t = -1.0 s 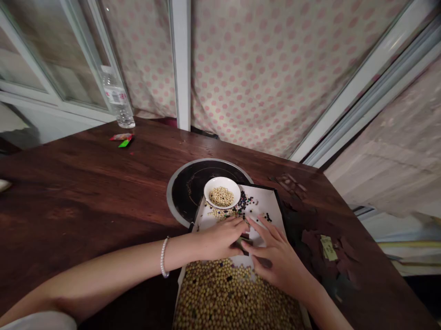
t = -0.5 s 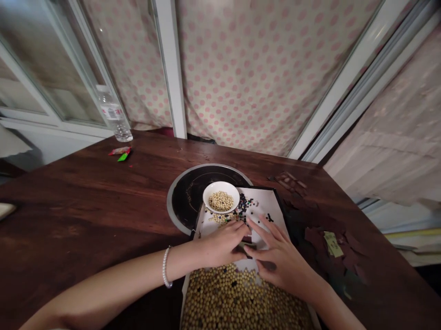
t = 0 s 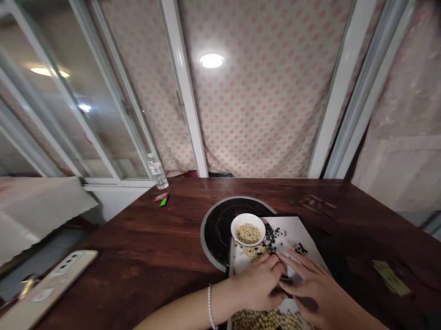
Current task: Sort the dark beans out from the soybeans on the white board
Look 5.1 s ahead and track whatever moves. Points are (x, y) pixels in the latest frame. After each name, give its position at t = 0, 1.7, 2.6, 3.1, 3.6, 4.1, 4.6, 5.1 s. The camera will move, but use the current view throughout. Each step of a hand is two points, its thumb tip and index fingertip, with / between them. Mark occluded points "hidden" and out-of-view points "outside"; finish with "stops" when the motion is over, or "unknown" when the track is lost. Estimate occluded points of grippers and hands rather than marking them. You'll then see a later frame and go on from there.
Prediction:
left hand: (286, 301)/(288, 280) (286, 291)/(279, 274) (280, 289)/(290, 266) (281, 286)/(290, 268) (284, 288)/(292, 269) (283, 286)/(291, 267) (280, 284)/(290, 265) (278, 284)/(290, 265)
right hand: (307, 300)/(279, 289) (291, 287)/(276, 280) (302, 293)/(279, 279) (297, 294)/(281, 282) (299, 295)/(282, 283) (298, 291)/(282, 278) stops

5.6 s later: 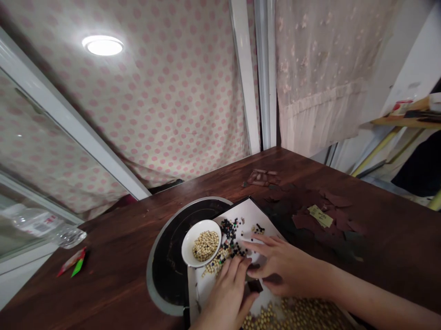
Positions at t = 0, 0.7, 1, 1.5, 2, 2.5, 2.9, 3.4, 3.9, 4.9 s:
dark red card piece: (254, 285) (254, 285) (252, 283) (251, 276) (256, 288) (255, 287) (254, 284) stops
olive green card piece: (253, 269) hidden hidden hidden (255, 274) (254, 278) (261, 270) (270, 269) stops
left hand: (249, 294)/(254, 262) (249, 294)/(255, 264) (249, 296)/(255, 265) (252, 298)/(255, 265) stops
right hand: (267, 289)/(249, 283) (266, 289)/(250, 286) (266, 292)/(249, 288) (269, 298)/(249, 288) (267, 281)/(254, 288) (268, 279)/(253, 284) (276, 273)/(257, 275) (286, 272)/(270, 276) (285, 275)/(275, 284) (284, 276)/(270, 282)

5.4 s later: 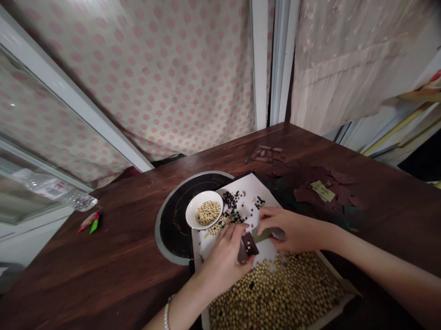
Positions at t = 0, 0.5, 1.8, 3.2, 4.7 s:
dark red card piece: (249, 245) (244, 240) (196, 206) (249, 260) (251, 255)
olive green card piece: (263, 235) (262, 233) (261, 234) (272, 259) (268, 253)
left hand: (249, 256)/(251, 232) (244, 253)/(245, 225) (197, 212)/(199, 193) (248, 271)/(251, 260) (255, 267)/(253, 255)
right hand: (278, 239)/(264, 242) (277, 237)/(261, 239) (276, 238)/(263, 241) (283, 262)/(270, 269) (282, 259)/(265, 256)

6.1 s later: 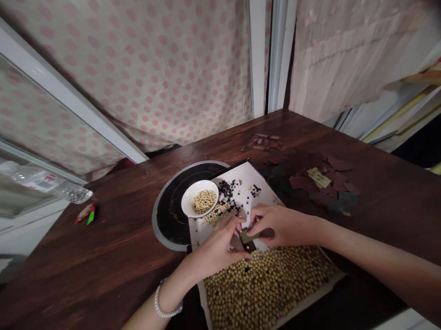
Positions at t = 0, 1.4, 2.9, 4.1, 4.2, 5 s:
left hand: (248, 258)/(248, 235) (250, 257)/(248, 236) (249, 256)/(248, 236) (248, 250)/(250, 229) (248, 249)/(250, 229) (250, 247)/(243, 241)
right hand: (263, 240)/(251, 244) (263, 239)/(251, 244) (265, 241)/(252, 248) (270, 233)/(256, 241) (270, 234)/(257, 242) (267, 236)/(256, 245)

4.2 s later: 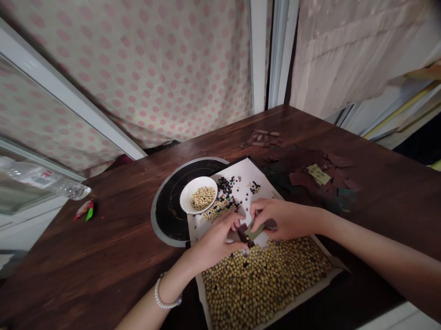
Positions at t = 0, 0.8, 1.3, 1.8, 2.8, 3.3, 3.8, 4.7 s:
left hand: (246, 245)/(248, 225) (248, 243)/(241, 238) (250, 243)/(250, 248) (231, 218)/(232, 222) (240, 250)/(242, 249) (238, 243)/(243, 245) (238, 242)/(244, 243) (240, 241)/(245, 242)

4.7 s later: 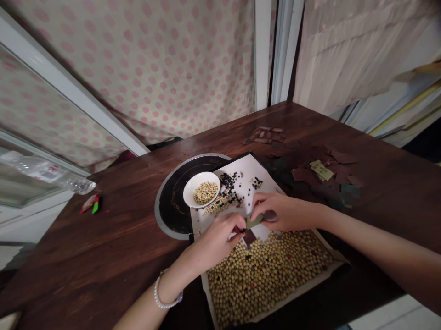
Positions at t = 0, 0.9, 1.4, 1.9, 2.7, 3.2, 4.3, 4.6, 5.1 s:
dark red card piece: (249, 237) (248, 239) (248, 238) (247, 235) (242, 230) (246, 229) (250, 234) (250, 234) (251, 231)
left hand: (242, 234)/(246, 235) (239, 233)/(243, 239) (243, 232)/(247, 236) (246, 245)/(245, 236) (244, 238)/(246, 229) (244, 235)/(247, 229) (243, 231)/(247, 231) stops
right hand: (267, 221)/(254, 228) (265, 226)/(256, 232) (267, 223)/(255, 230) (267, 222)/(254, 228) (263, 240)/(260, 250) (266, 239)/(263, 248) (257, 232)/(252, 236) (257, 232)/(253, 231) (258, 220)/(253, 224)

